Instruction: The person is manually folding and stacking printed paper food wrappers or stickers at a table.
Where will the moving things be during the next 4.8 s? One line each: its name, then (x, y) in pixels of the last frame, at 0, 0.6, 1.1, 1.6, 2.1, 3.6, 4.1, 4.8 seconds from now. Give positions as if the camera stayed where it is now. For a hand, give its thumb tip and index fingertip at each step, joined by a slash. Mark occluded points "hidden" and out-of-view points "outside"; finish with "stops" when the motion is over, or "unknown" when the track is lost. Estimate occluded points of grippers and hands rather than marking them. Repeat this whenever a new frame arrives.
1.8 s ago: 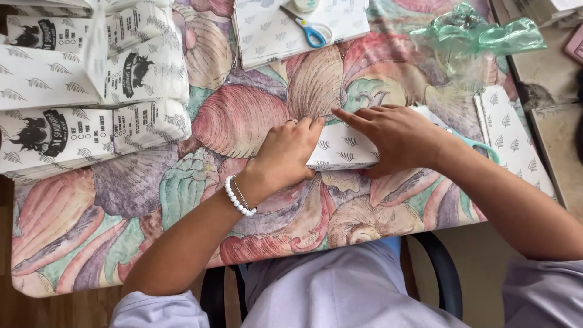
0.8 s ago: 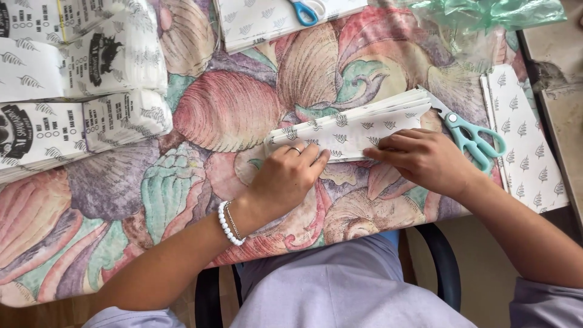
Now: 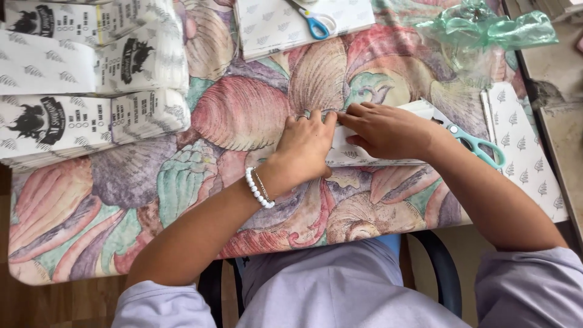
stack of white fern-print paper wrappers: (351, 144) (367, 36) (338, 62) (346, 70) (329, 69) (347, 104) (326, 160) (348, 142)
left hand: (325, 174)/(329, 120) (377, 115)/(287, 15) (367, 111)/(302, 77) (363, 116)/(328, 94) (349, 112)/(327, 122) (363, 129)/(332, 118) (311, 140)/(302, 120) (316, 164)/(315, 130)
right hand: (348, 143)/(342, 127) (375, 79)/(386, 43) (360, 112)/(356, 80) (348, 126)/(355, 86) (364, 124)/(367, 66) (360, 127)/(365, 91) (340, 139)/(334, 139) (358, 182)/(344, 105)

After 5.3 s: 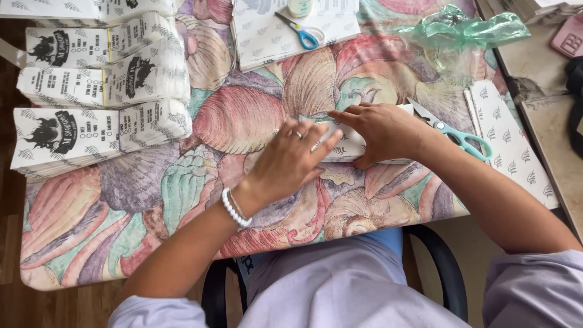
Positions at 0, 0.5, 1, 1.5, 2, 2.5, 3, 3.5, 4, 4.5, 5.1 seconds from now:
stack of white fern-print paper wrappers: (346, 141) (343, 136) (343, 137) (338, 135) (303, 137) (300, 137) (300, 138) (304, 139) stops
single white fern-print paper wrapper: hidden hidden hidden hidden hidden (334, 126) (335, 108) hidden hidden hidden hidden
left hand: (316, 167)/(335, 132) (319, 174)/(328, 155) (320, 170)/(324, 116) (328, 166)/(306, 89) (298, 113)/(283, 106) (295, 125)/(286, 115) (298, 131)/(288, 118) (304, 131)/(295, 120) stops
right hand: (360, 165)/(333, 112) (372, 161)/(362, 159) (354, 150)/(352, 134) (341, 120)/(344, 117) (327, 115)/(312, 121) (335, 120)/(338, 121) (320, 129)/(315, 101) (336, 115)/(338, 78) (339, 115)/(345, 82) (331, 128)/(332, 99) (330, 129)/(331, 95)

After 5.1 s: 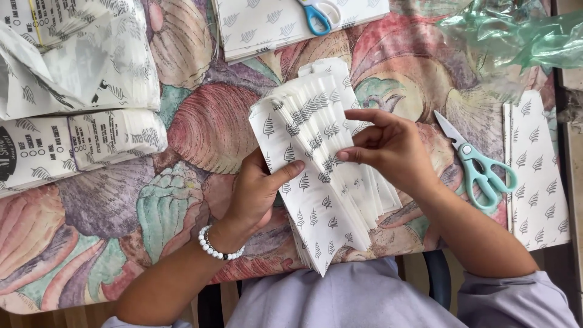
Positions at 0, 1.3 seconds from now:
right hand: (340, 159)/(345, 112) (346, 136)/(356, 88)

